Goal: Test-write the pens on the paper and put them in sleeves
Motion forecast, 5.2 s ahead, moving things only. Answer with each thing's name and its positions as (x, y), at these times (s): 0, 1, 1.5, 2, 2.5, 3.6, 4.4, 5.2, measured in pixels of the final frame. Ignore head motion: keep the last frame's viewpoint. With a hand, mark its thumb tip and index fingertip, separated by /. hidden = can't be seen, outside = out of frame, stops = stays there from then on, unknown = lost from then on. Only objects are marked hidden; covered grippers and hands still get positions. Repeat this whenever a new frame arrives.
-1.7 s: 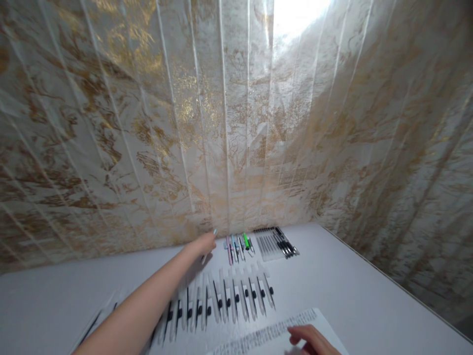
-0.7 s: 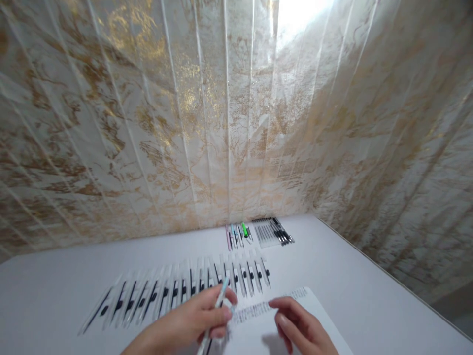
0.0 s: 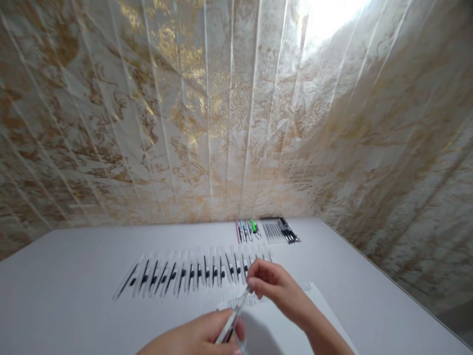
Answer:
white and light blue pen: (238, 311) (263, 288) (261, 290) (252, 313) (243, 307) (213, 282) (213, 282) (227, 274)
right hand: (247, 282)/(252, 285) (276, 259)/(276, 268) (274, 261)/(274, 268) (265, 279)/(263, 281) (252, 287)/(250, 286) (238, 288)/(243, 294) (231, 293)/(233, 294) (248, 270)/(246, 289)

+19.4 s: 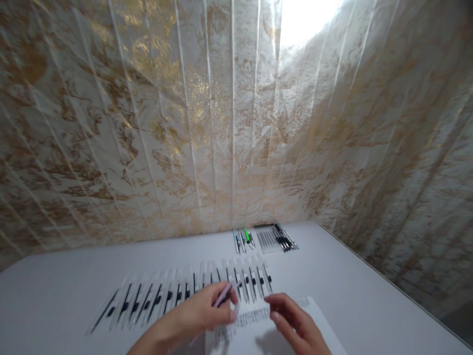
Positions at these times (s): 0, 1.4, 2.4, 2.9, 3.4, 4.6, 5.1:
pink pen: (221, 298) (259, 296) (251, 313) (242, 313) (261, 290) (236, 325) (235, 346)
left hand: (237, 314)/(237, 303) outside outside (207, 350)/outside outside/(224, 349) (208, 338)/(211, 347) (206, 351)/(211, 346)
right hand: (269, 311)/(262, 303) (280, 262)/(282, 273) (272, 279)/(273, 287) (267, 285)/(267, 289) (269, 298)/(268, 291) (264, 318)/(261, 318) (259, 323)/(255, 323)

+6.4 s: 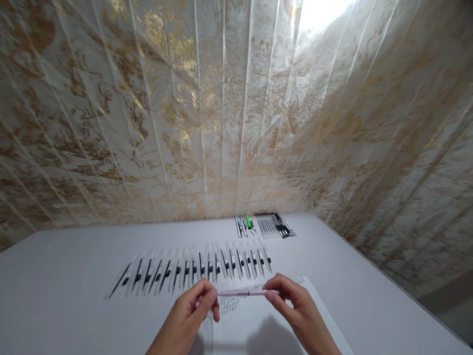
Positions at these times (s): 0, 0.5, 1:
pink pen: (244, 293) (233, 298) (227, 296)
left hand: (220, 287)/(216, 310) (208, 276)/(210, 275) (207, 278)/(207, 275)
right hand: (265, 288)/(265, 296) (248, 313)/(252, 317) (246, 315)/(250, 320)

